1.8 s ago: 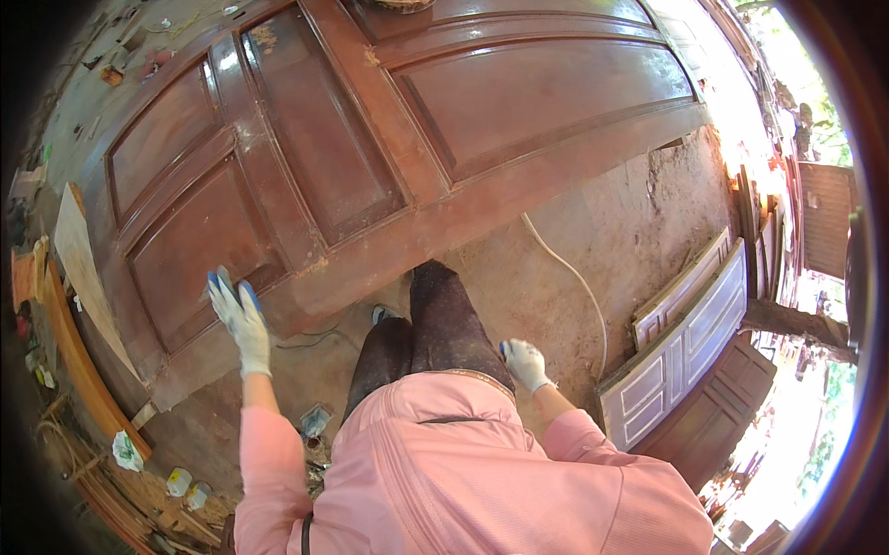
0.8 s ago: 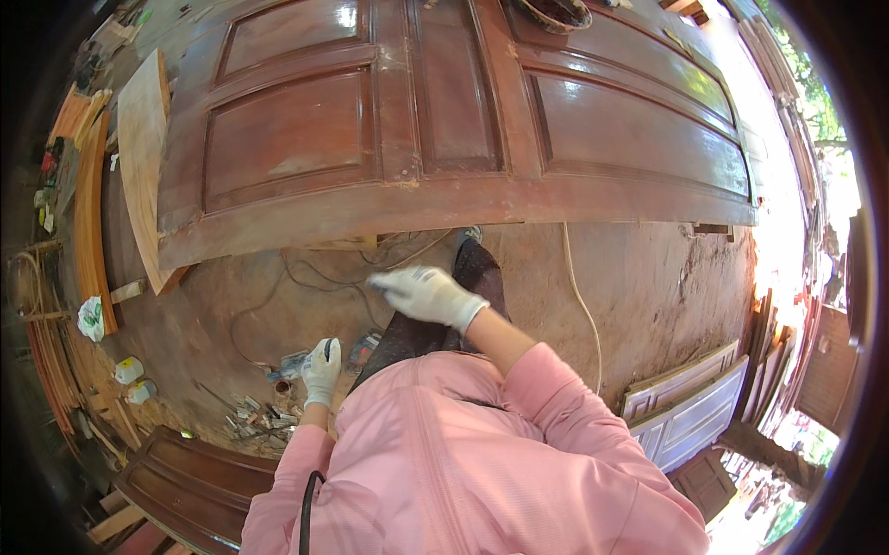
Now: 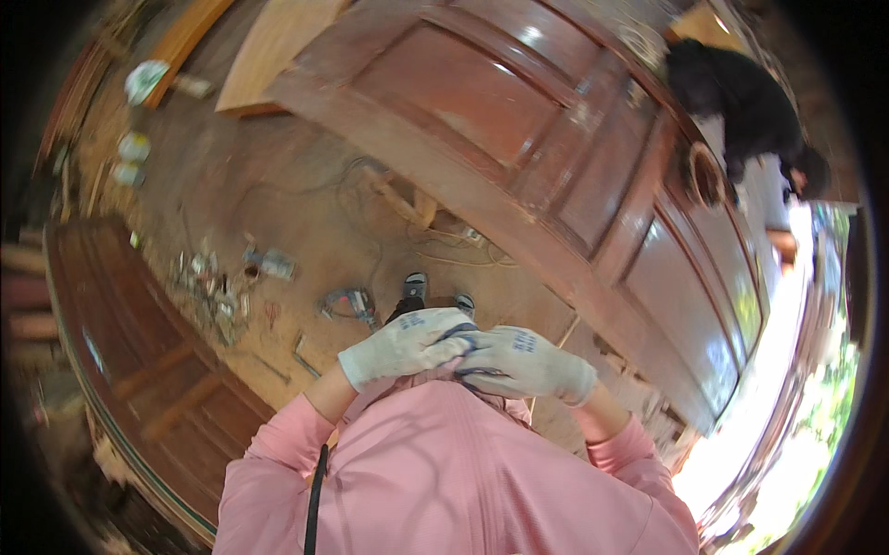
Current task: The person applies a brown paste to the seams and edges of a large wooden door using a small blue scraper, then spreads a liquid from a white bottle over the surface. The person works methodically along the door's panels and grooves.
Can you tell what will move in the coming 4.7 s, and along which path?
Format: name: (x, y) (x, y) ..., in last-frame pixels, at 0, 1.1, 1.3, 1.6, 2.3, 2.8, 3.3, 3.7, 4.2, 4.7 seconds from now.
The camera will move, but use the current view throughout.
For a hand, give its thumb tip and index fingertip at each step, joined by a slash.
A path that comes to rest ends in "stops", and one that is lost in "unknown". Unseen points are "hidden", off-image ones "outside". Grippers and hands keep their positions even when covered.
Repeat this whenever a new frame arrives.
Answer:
left hand: (461, 346)/(467, 322) (550, 434)/(544, 403) (546, 433)/(532, 405) (467, 376)/(461, 367) (450, 351)/(453, 334) (453, 332)/(457, 316) (426, 318)/(427, 303) (345, 357)/(346, 358) (394, 383)/(394, 380) (428, 417)/(428, 413)
right hand: (473, 378)/(460, 363) (574, 436)/(540, 433) (567, 437)/(533, 432) (560, 306)/(556, 273) (523, 222)/(547, 205) unknown

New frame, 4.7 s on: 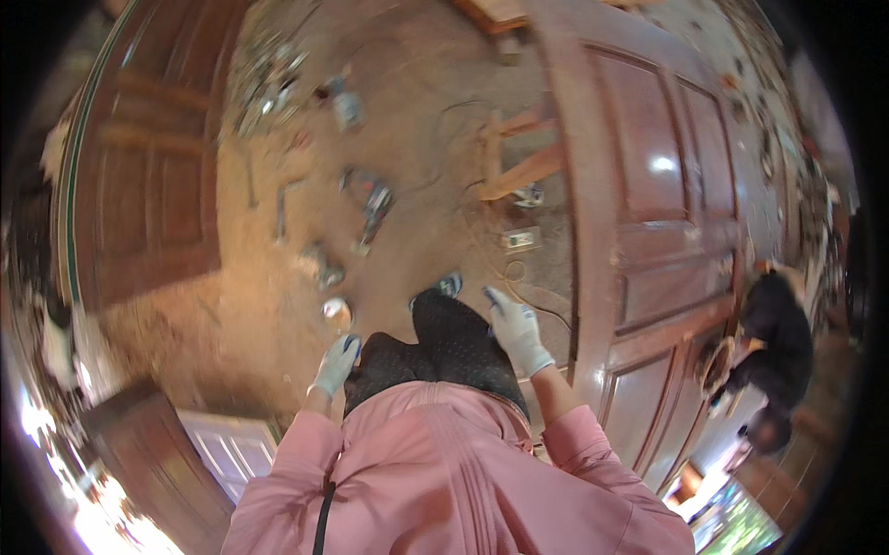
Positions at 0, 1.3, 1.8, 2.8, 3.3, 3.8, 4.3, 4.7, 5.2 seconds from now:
round metal tin of brown powder: (338, 315) (354, 318) (495, 226) (656, 306) (658, 309) (674, 302) stops
white glue bottle with red nozzle: (332, 308) (347, 304) (518, 205) (682, 313) (676, 301) (688, 294) (666, 363) (616, 371) (634, 362)
left hand: (355, 344)/(355, 340) (381, 420)/(375, 410) (399, 326)/(399, 312) (655, 260)/(642, 268) (634, 275)/(618, 271) (635, 267)/(637, 289) (635, 278)/(633, 296) (648, 297)/(617, 296) (646, 289)/(622, 295)
right hand: (489, 308)/(485, 289) (369, 318)/(376, 313) (525, 251)/(535, 230) (659, 320)/(680, 339) (672, 324)/(681, 320) (674, 293)/(691, 299) (661, 367)/(669, 386) (614, 366)/(622, 394) (617, 351)/(636, 377)

